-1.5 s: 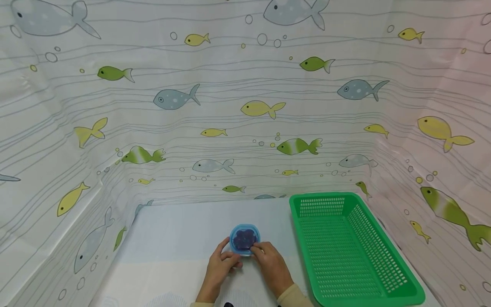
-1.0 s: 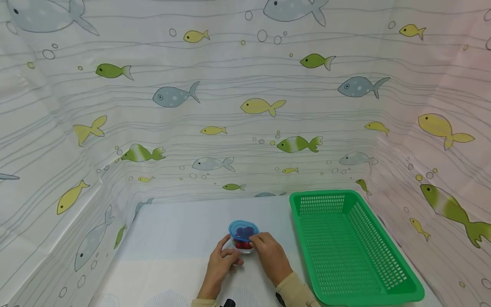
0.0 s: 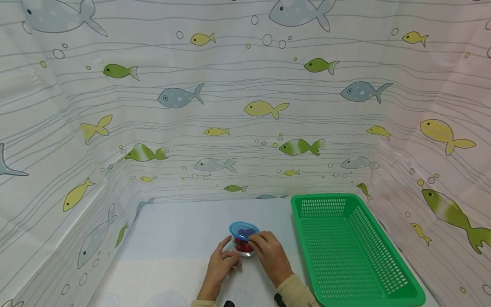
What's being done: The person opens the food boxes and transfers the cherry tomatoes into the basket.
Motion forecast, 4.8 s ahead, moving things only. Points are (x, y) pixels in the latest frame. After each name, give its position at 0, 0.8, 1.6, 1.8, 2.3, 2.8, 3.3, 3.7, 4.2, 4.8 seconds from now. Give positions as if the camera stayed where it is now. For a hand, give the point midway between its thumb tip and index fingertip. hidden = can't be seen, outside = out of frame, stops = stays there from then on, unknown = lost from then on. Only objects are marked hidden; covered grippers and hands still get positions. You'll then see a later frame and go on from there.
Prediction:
blue plastic lid: (244, 231) (243, 229) (247, 216) (246, 213) (243, 206) (244, 200) (250, 205) (252, 212) (251, 219) (250, 220)
right hand: (245, 243) (246, 233) (251, 216) (253, 212) (253, 207) (254, 206) (257, 212) (258, 218) (259, 225) (260, 220)

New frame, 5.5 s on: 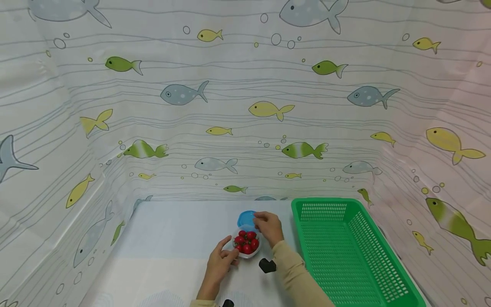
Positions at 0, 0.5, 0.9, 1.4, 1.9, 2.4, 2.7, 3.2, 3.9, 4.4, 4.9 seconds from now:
right hand: (249, 218) (244, 228) (241, 240) (240, 246) (240, 251) (240, 251) (240, 252) (240, 252) (241, 253) (241, 249) (241, 242)

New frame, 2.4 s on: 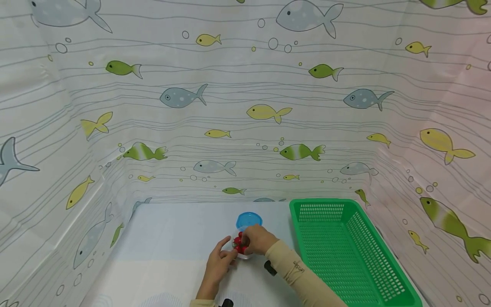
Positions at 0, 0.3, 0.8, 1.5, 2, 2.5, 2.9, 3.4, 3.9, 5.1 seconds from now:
red cherry tomato: hidden hidden hidden hidden (248, 241) (249, 235) (250, 229) (254, 223) (266, 211) (307, 215)
right hand: (239, 252) (239, 252) (239, 252) (240, 253) (240, 250) (240, 243) (242, 234) (249, 224) (262, 213) (303, 217)

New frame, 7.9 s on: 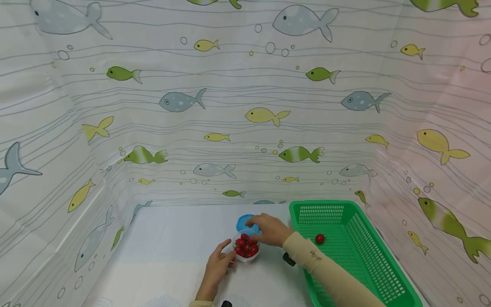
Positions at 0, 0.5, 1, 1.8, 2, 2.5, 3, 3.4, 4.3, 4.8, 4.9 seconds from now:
red cherry tomato: (239, 242) (239, 242) (240, 242) (240, 242) (241, 240) (244, 233) (251, 225) (257, 221) (291, 205) (313, 212) (317, 214)
right hand: (243, 234) (235, 242) (234, 246) (234, 245) (235, 243) (238, 235) (244, 228) (251, 223) (286, 209) (308, 214) (312, 216)

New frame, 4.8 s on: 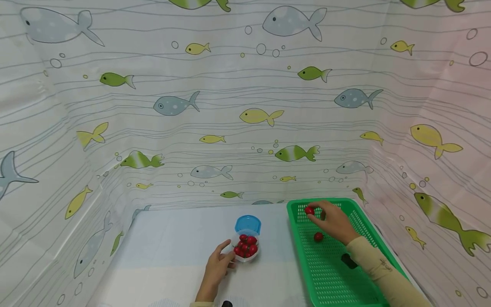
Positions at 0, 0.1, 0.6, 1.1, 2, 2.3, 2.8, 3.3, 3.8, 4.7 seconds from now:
red cherry tomato: (310, 211) (314, 213) (326, 225) hidden hidden hidden (329, 241) stops
right hand: (305, 213) (309, 215) (322, 228) (322, 232) (288, 214) (272, 214) (253, 218) (238, 235) (229, 249) (231, 247)

